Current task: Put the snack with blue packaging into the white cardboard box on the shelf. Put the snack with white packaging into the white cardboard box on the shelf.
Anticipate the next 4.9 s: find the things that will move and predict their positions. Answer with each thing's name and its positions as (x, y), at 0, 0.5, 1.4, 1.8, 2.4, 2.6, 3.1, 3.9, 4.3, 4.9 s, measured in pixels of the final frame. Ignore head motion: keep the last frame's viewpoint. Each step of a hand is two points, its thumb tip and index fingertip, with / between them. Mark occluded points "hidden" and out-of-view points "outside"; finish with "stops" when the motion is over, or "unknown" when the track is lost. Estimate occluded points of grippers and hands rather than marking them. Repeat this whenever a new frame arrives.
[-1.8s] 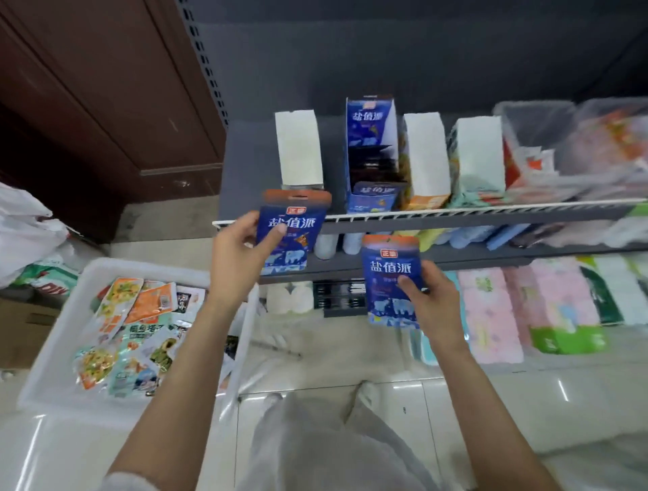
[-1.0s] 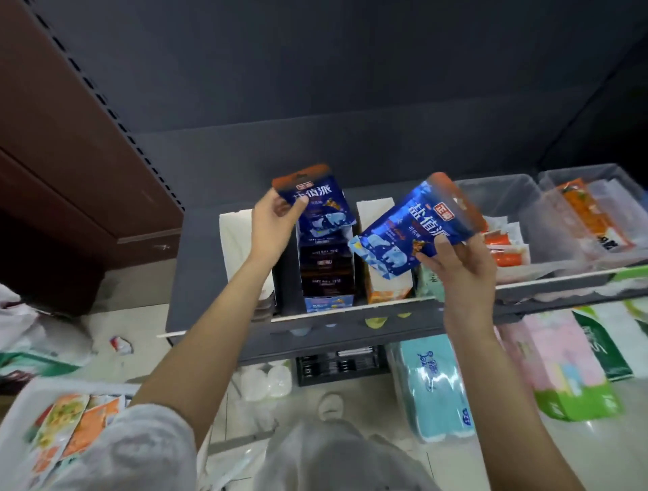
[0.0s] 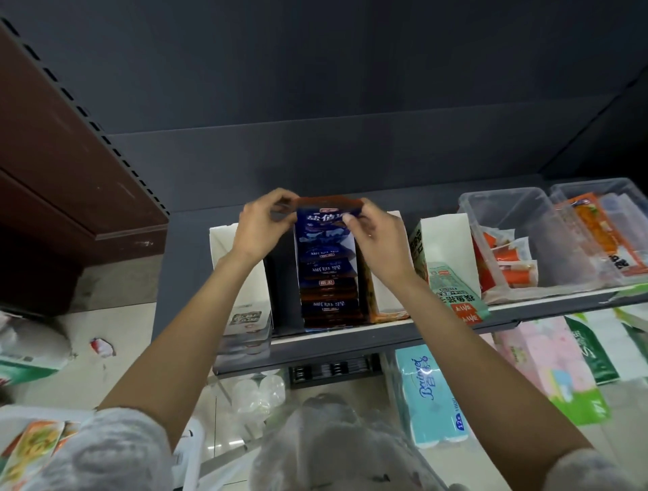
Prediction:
blue snack pouch: (327, 227) (322, 249) stops
white seaweed snack packet: hidden hidden hidden outside outside outside outside (268, 357) (245, 273) (225, 261)
white seaweed snack packet: outside outside outside outside outside outside outside (133, 393) (142, 380) (136, 302)
left hand: (296, 215)/(298, 203) (295, 212)/(298, 205) (128, 483)/(141, 465) outside outside outside outside (129, 397)/(122, 381) (130, 374)/(116, 366) (106, 329)/(88, 299)
right hand: (346, 216)/(345, 206) (333, 224)/(333, 222) (266, 406)/(254, 396) outside outside outside outside (293, 340)/(302, 299) (275, 259)/(269, 242) (233, 234)/(236, 229)

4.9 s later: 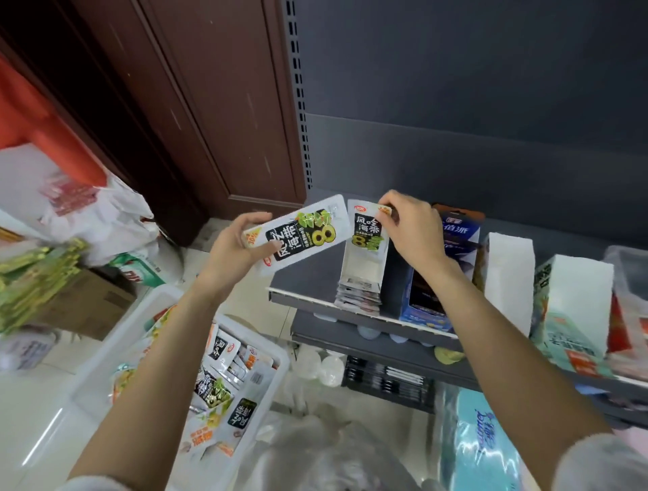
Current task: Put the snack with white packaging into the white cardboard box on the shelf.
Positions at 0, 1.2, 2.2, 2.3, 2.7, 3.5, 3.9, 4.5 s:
white seaweed snack packet: (299, 234) (366, 227) (360, 227) stops
white seaweed snack packet: hidden hidden hidden hidden (221, 388) (225, 385) (230, 396) (319, 281)
white seaweed snack packet: (222, 346) (222, 346) (222, 346) (222, 346) (222, 346) (220, 345) (174, 344) (213, 323)
left hand: (279, 243)/(274, 219) (359, 215)/(364, 202) (190, 361)/(194, 356) (170, 397)/(171, 382) (206, 402)/(208, 382) (204, 358)/(222, 344) (137, 321)/(149, 333) (187, 298)/(192, 297)
right hand: (381, 208)/(383, 205) (384, 197)/(379, 195) (236, 362)/(226, 348) (224, 389)/(214, 370) (229, 404)/(228, 389) (213, 373)/(238, 355) (234, 389)/(218, 391) (341, 274)/(335, 268)

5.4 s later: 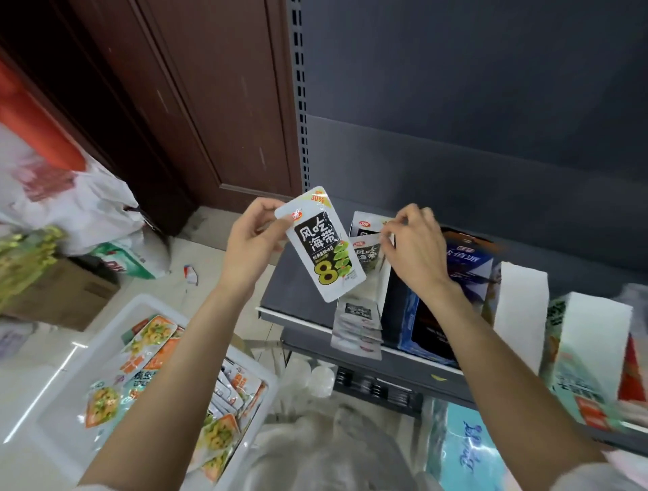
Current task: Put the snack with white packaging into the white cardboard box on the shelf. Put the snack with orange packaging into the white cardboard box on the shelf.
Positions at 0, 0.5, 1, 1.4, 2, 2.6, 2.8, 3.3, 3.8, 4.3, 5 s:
white seaweed snack packet: (369, 249) (384, 248) hidden hidden hidden hidden hidden hidden hidden hidden hidden
white seaweed snack packet: (321, 244) (356, 246) (368, 254) stops
orange and white snack packet: (174, 461) (174, 461) (174, 461) (174, 461) (174, 461) (179, 436) (187, 423) (205, 434) outside outside (535, 387)
orange and white snack packet: (164, 353) (164, 353) (164, 353) (164, 353) (164, 353) (175, 357) (187, 360) (138, 409) (237, 446) outside (583, 348)
left hand: (290, 217)/(291, 213) (342, 216)/(339, 215) (359, 230)/(358, 223) (343, 231)/(339, 214) (140, 422)/(139, 406) (169, 384)/(169, 346) (180, 380)/(183, 344) (124, 376)/(140, 383) (225, 462)/(240, 428) (475, 476)/(471, 467) (589, 333)/(566, 330)
right hand: (387, 232)/(389, 232) (394, 228)/(396, 218) (385, 236)/(386, 232) (391, 229)/(397, 218) (199, 418)/(193, 402) (196, 422)/(200, 417) (206, 420)/(210, 412) (220, 432)/(224, 426) (339, 477)/(343, 479) outside (553, 385)/(541, 372)

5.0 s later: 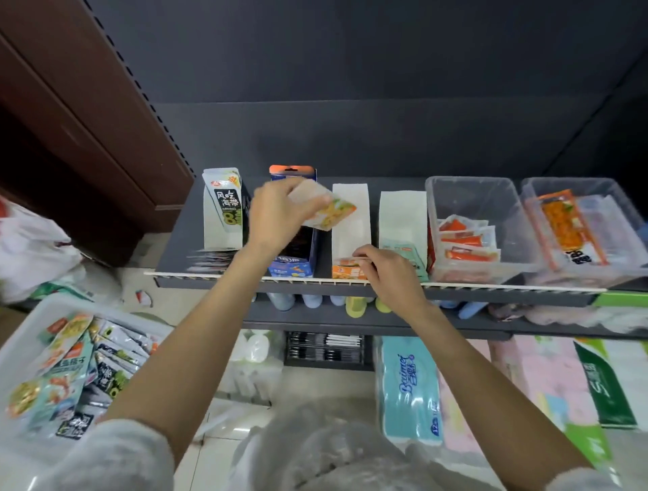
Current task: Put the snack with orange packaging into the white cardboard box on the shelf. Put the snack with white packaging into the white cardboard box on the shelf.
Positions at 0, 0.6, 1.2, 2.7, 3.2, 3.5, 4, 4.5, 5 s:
orange and white snack packet: (322, 205) (357, 241) (347, 247) hidden hidden hidden hidden hidden hidden
white seaweed snack packet: hidden hidden hidden (147, 358) (146, 356) (150, 359) (131, 370) (167, 346) (277, 296)
white seaweed snack packet: hidden hidden hidden (111, 376) (123, 384) (71, 383) (73, 375) (34, 362) (144, 290)
left hand: (329, 195)/(319, 199) (347, 242)/(354, 244) (297, 233)/(305, 226) (77, 392)/(70, 364) (120, 381)/(126, 344) (70, 370)/(71, 363) (49, 385)/(61, 380) (21, 367)/outside (138, 285)/(119, 245)
right hand: (362, 259)/(357, 254) (366, 253)/(363, 242) (373, 250)/(366, 238) (127, 375)/(138, 355) (130, 351)/(141, 344) (134, 359)/(139, 348) (114, 364)/(119, 362) (158, 344)/(164, 319) (286, 282)/(291, 257)

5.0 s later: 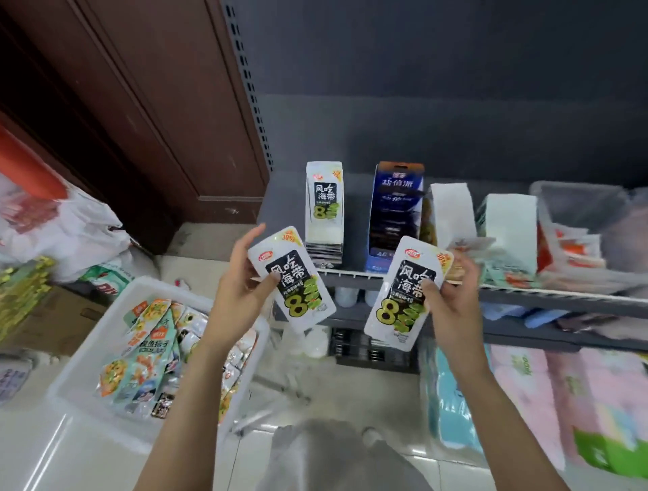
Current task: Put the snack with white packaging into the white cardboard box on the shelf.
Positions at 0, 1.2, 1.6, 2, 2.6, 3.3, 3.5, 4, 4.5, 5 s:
white seaweed snack packet: (408, 293) (334, 179) (320, 188) (324, 204) stops
white seaweed snack packet: (292, 278) (312, 187) hidden hidden hidden hidden hidden hidden hidden hidden
white seaweed snack packet: hidden hidden hidden hidden hidden (199, 362) (198, 359) (212, 349) (240, 345) (357, 331)
white seaweed snack packet: (174, 408) (174, 408) (174, 408) (174, 408) (174, 408) (174, 408) (178, 405) (184, 376) (180, 337) (236, 348)
left hand: (281, 273)/(270, 232) (310, 179)/(307, 172) (301, 184)/(303, 181) (305, 180)/(305, 177) (198, 294)/(200, 290) (168, 411)/(182, 373) (173, 407)/(185, 364) (180, 373)/(181, 367) (174, 344)/(174, 322) (238, 317)/(256, 322)
right hand: (426, 278)/(445, 254) (350, 160)/(344, 151) (329, 166)/(323, 156) (333, 180)/(341, 169) (283, 287)/(281, 284) (203, 378)/(216, 353) (204, 380)/(219, 359) (217, 357)/(226, 346) (248, 355)/(254, 340) (379, 328)/(379, 325)

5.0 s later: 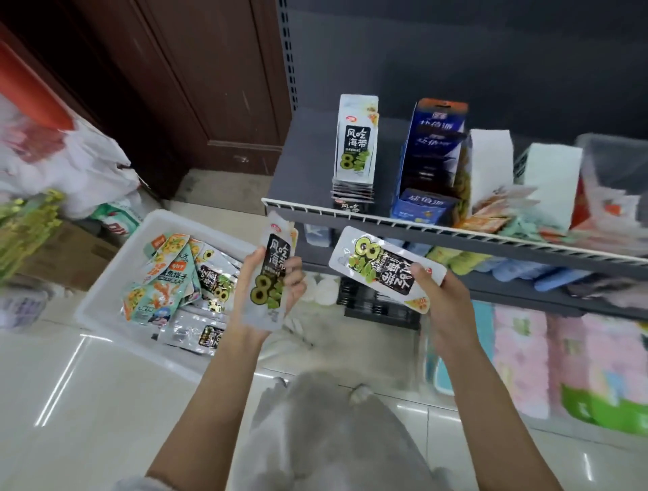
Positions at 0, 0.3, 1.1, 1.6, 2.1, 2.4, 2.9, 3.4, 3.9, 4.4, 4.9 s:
white seaweed snack packet: (387, 268) (430, 263) (431, 146) (370, 120) (354, 144) stops
white seaweed snack packet: (271, 271) (326, 256) (355, 139) (346, 136) hidden hidden hidden hidden hidden hidden hidden
white seaweed snack packet: (213, 278) (213, 278) (213, 278) (213, 278) (213, 278) (213, 278) (213, 278) (213, 278) (220, 273) (243, 255) (264, 255)
white seaweed snack packet: (197, 334) (197, 334) (197, 334) (197, 334) (197, 334) (197, 334) (197, 334) (197, 334) (202, 330) (178, 278) (165, 263)
left hand: (274, 242)/(289, 251) (318, 241)/(339, 239) (352, 135)/(348, 122) (338, 122)/(340, 113) (333, 116)/(339, 108) (304, 129)/(305, 134) (193, 323)/(195, 307) (202, 337)/(212, 307) (204, 323)/(214, 310) (190, 286)/(191, 272) (174, 262)/(178, 261)
right hand: (410, 266)/(410, 263) (460, 260)/(455, 256) (464, 144)/(467, 130) (381, 96)/(381, 83) (367, 126)/(364, 108) (365, 127)/(364, 118) (270, 304)/(259, 298) (221, 290)/(227, 271) (227, 285)/(239, 269) (246, 280)/(253, 261) (278, 281)/(277, 261)

